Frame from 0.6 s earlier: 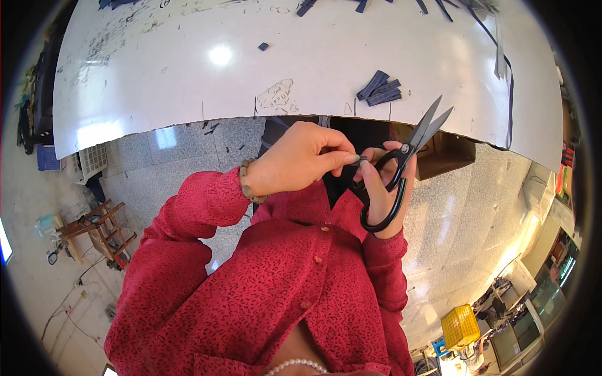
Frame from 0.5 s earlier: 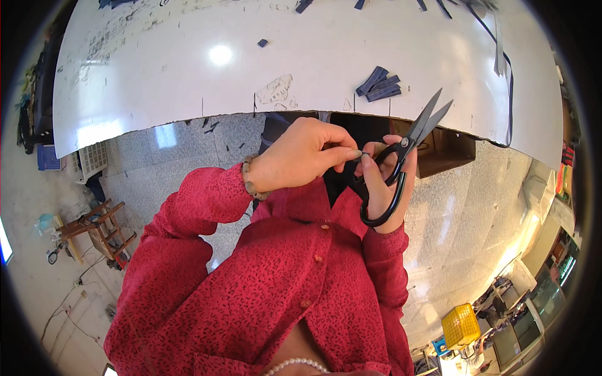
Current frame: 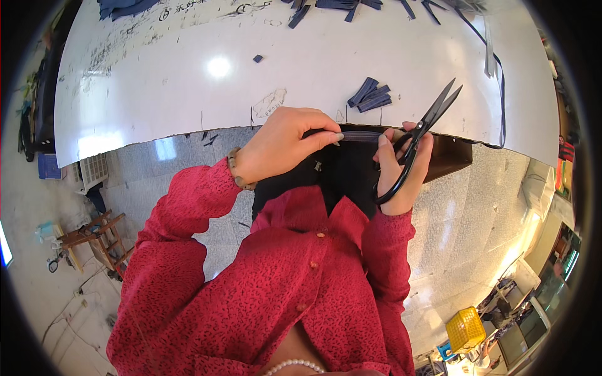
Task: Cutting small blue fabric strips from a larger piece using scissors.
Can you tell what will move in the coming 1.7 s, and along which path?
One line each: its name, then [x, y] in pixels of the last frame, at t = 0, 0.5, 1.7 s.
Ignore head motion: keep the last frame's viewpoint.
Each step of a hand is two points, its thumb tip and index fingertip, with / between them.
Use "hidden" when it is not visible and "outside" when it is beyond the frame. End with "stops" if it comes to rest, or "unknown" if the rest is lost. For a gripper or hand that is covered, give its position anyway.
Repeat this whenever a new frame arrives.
black-handled scissors: [418, 134] [361, 166] [351, 183]
long blue fabric strip: [357, 136] [354, 120] [355, 120]
left hand: [331, 134]/[335, 131] [334, 119]/[331, 121] [335, 117]/[330, 125]
right hand: [383, 138]/[404, 127] [341, 178]/[353, 171] [341, 199]/[341, 186]

